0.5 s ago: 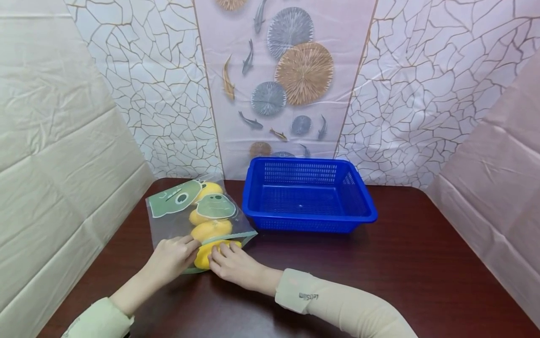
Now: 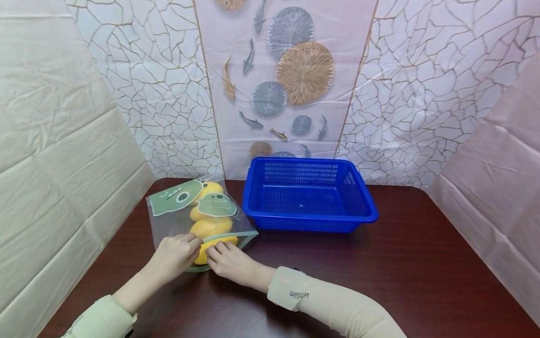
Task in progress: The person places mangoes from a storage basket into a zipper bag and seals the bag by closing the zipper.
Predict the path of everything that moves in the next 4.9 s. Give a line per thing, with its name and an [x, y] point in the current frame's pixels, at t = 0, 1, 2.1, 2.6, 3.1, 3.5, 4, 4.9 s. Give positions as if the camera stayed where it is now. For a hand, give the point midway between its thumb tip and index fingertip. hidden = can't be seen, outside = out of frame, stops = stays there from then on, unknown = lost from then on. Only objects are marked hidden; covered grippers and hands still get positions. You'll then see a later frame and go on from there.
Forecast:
yellow mango: [215, 248] [211, 233] stops
left hand: [202, 246] [202, 240] [199, 249] [198, 255] [191, 257] [184, 265] [182, 279] [175, 274]
right hand: [218, 253] [208, 245] [220, 265] [224, 262] [224, 263] [222, 263] [216, 263] [205, 263]

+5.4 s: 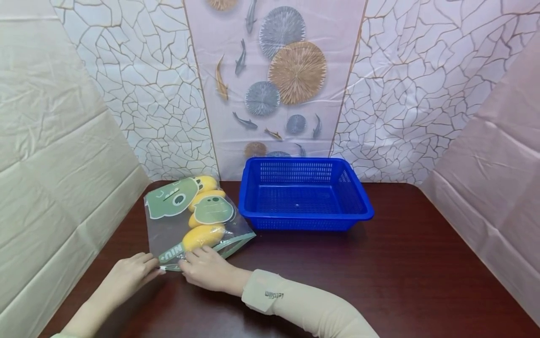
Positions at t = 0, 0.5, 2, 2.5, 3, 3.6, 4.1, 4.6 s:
left hand: [167, 269] [167, 265] [159, 265] [155, 264] stops
right hand: [191, 265] [180, 264] [173, 258] [188, 257] [201, 255] [224, 247] [243, 237] [254, 234]

